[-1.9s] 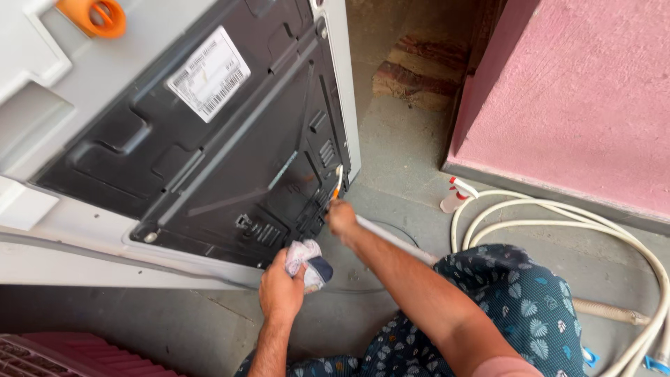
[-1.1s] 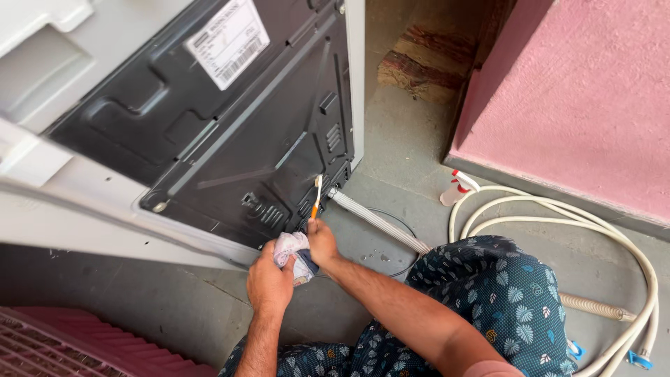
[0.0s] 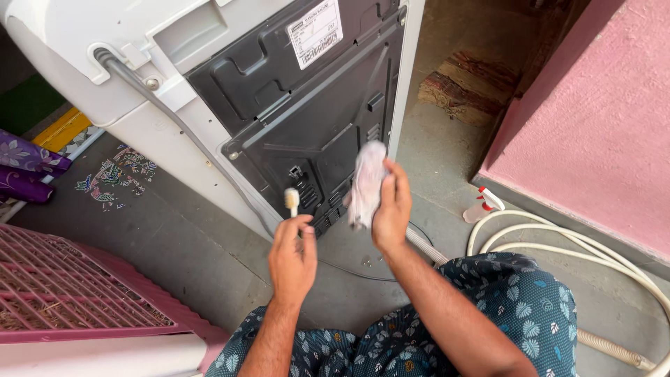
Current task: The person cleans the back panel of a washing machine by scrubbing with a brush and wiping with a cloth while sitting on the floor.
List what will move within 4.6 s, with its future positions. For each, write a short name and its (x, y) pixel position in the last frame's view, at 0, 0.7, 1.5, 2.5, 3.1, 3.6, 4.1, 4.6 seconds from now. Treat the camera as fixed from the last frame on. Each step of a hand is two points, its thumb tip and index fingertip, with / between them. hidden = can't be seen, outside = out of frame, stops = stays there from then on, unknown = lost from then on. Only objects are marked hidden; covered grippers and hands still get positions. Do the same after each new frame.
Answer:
orange and white toothbrush: (294, 215) (276, 225) (288, 217) (299, 221) (302, 213) (299, 213) (300, 212) (288, 210)
white and navy cleaning cloth: (366, 183) (324, 98) (391, 58) (391, 119) (341, 133) (362, 133) (362, 103) (344, 103)
left hand: (308, 227)/(307, 218) (282, 216)/(281, 206) (294, 223)/(290, 203) (298, 227)/(294, 206) (306, 213)/(302, 200) (302, 212)/(300, 202) (301, 216)/(300, 199) (291, 209)/(289, 193)
right hand: (381, 181)/(379, 164) (327, 113)/(328, 89) (385, 93)/(395, 63) (387, 137)/(391, 113) (348, 161)/(336, 139) (359, 150)/(369, 122) (360, 140)/(358, 100) (375, 108)/(377, 75)

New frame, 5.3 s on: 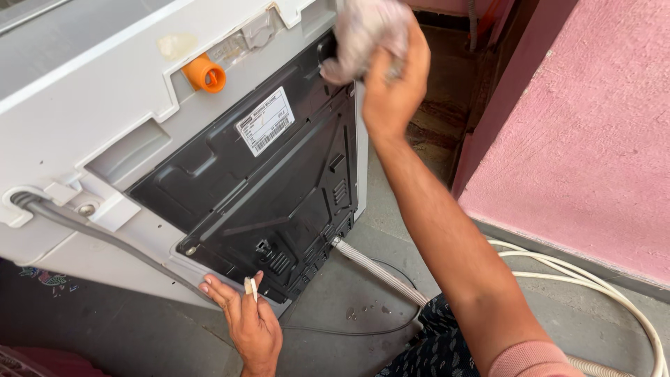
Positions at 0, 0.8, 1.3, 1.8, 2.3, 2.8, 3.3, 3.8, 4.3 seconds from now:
orange and white toothbrush: (253, 291) (257, 293) (258, 290) (259, 291) (244, 304) (233, 325) (216, 330) (216, 315) (206, 324)
white and navy cleaning cloth: (366, 37) (364, 23) (355, 85) (299, 145) (253, 170) (218, 189) (228, 215) (268, 248) (217, 251)
left hand: (255, 294)/(252, 274) (257, 295)/(258, 277) (259, 296)/(256, 275) (261, 298)/(256, 277) (249, 299)/(253, 297) (243, 315)/(249, 301) (236, 308)/(227, 305) (237, 302)/(224, 300) (216, 323)/(222, 311)
right hand: (364, 62)/(379, 34) (352, 55)/(348, 5) (361, 70)/(357, 35) (300, 154)/(292, 108) (259, 196)/(246, 171) (224, 232)/(205, 228) (246, 240)/(231, 215) (281, 275)/(248, 261) (224, 288)/(206, 255)

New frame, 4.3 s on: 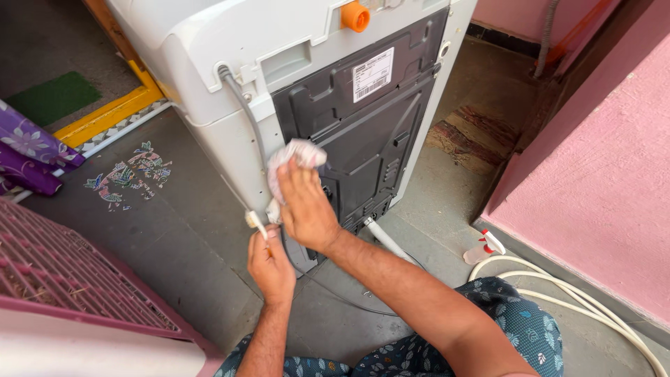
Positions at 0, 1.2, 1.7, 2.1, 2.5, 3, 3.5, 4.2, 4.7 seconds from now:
orange and white toothbrush: (263, 231) (268, 238) (276, 230) (267, 237) (263, 232) (258, 248) (263, 241) (269, 249) (282, 234)
white and navy cleaning cloth: (291, 170) (296, 159) (305, 200) (308, 185) (313, 202) (313, 202) (311, 236) (326, 199) (317, 215)
left hand: (272, 232)/(277, 226) (278, 234)/(285, 230) (285, 229)/(290, 228) (276, 233)/(283, 228) (271, 230)/(282, 226) (264, 240)/(277, 237) (270, 236)/(284, 236) (272, 238)/(289, 241) (290, 233)/(302, 238)
right hand: (287, 204)/(285, 168) (284, 185)/(287, 158) (300, 223)/(295, 201) (301, 213)/(295, 189) (310, 224)/(302, 203) (311, 220)/(302, 202) (319, 257)/(306, 234) (324, 212)/(327, 188) (312, 228)/(321, 197)

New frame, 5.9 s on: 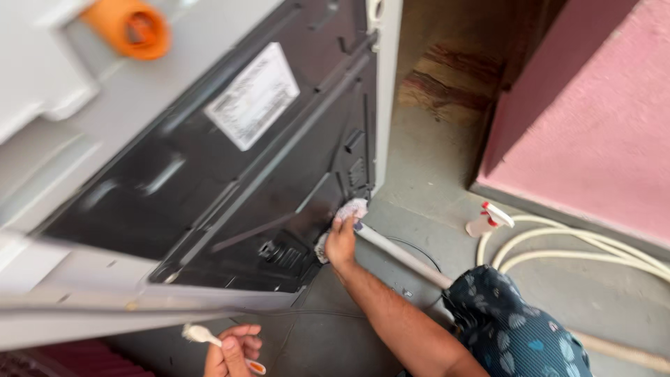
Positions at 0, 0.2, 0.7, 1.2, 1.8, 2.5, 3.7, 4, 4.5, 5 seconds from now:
orange and white toothbrush: (222, 346) (225, 342) (232, 343) (256, 326) (254, 330) (261, 344) (281, 314) (278, 306) (261, 302) (245, 320)
white and navy cleaning cloth: (344, 221) (340, 198) (349, 163) (378, 190) (374, 177) (361, 132) (332, 243) (314, 243) (297, 263) (297, 264)
left hand: (227, 334)/(246, 327) (232, 338)/(251, 334) (241, 337)/(263, 336) (263, 320)/(285, 318) (264, 325)/(280, 325) (272, 342)/(286, 342) (291, 310)/(304, 308) (290, 307)/(306, 306) (271, 301)/(286, 302) (256, 321)/(272, 315)
right hand: (338, 215)/(352, 203) (329, 213)/(341, 192) (348, 187)/(341, 165) (384, 172)/(394, 151) (374, 188)/(371, 178) (365, 158)/(361, 137) (333, 238)/(337, 224) (309, 260)/(313, 234) (299, 277)/(302, 253) (300, 262)/(300, 250)

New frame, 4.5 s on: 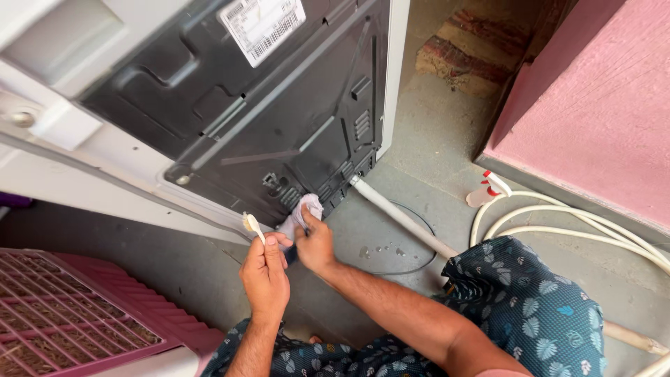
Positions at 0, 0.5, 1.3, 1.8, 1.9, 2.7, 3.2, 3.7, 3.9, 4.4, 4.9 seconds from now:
orange and white toothbrush: (262, 238) (246, 250) (200, 282) (195, 293) (203, 288) (223, 270) (243, 257) (256, 260) (256, 261) (262, 255) (260, 260)
white and navy cleaning cloth: (299, 218) (299, 214) (285, 252) (290, 216) (294, 221) (299, 230) (326, 250) (317, 240) (306, 239) (313, 236) (317, 235)
left hand: (271, 238)/(285, 241) (256, 250)/(271, 249) (210, 281)/(229, 276) (206, 290)/(226, 282) (212, 286)/(231, 279) (233, 268)/(248, 265) (252, 255)/(265, 256) (264, 258)/(276, 259) stops
right hand: (300, 230)/(305, 209) (302, 213)/(303, 202) (290, 230)/(294, 215) (289, 218)/(292, 203) (293, 225)/(294, 210) (301, 238)/(300, 222) (333, 256)/(330, 241) (334, 227)/(322, 225) (334, 214)/(315, 222) (351, 217)/(318, 223) (338, 204)/(307, 211)

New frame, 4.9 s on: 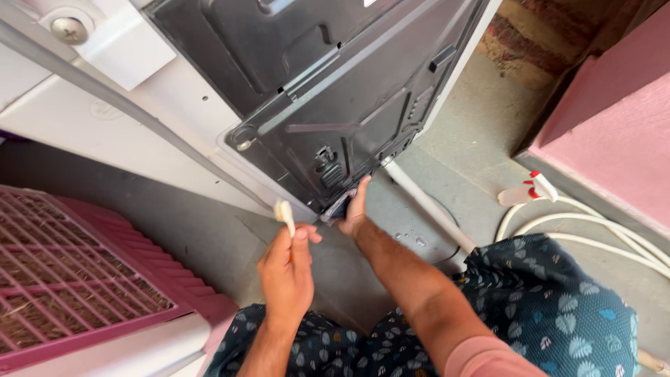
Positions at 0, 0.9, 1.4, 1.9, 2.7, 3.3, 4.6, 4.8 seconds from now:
orange and white toothbrush: (292, 229) (323, 249) (349, 236) (363, 250) (365, 200) (355, 195) (345, 225) (335, 218)
white and navy cleaning cloth: (337, 207) (325, 278) (334, 276) (323, 248) (309, 224) stops
left hand: (301, 228)/(311, 228) (331, 256)/(313, 245) (322, 267)/(312, 250) (314, 259)/(319, 243) (305, 229)/(293, 220) (306, 223)/(298, 217) stops
right hand: (366, 179)/(330, 180) (347, 260)/(323, 266) (373, 214)/(365, 218) (363, 238)/(357, 233) (364, 201)/(364, 198) (357, 195)/(359, 194) (346, 228)/(338, 230) (335, 221)/(328, 223)

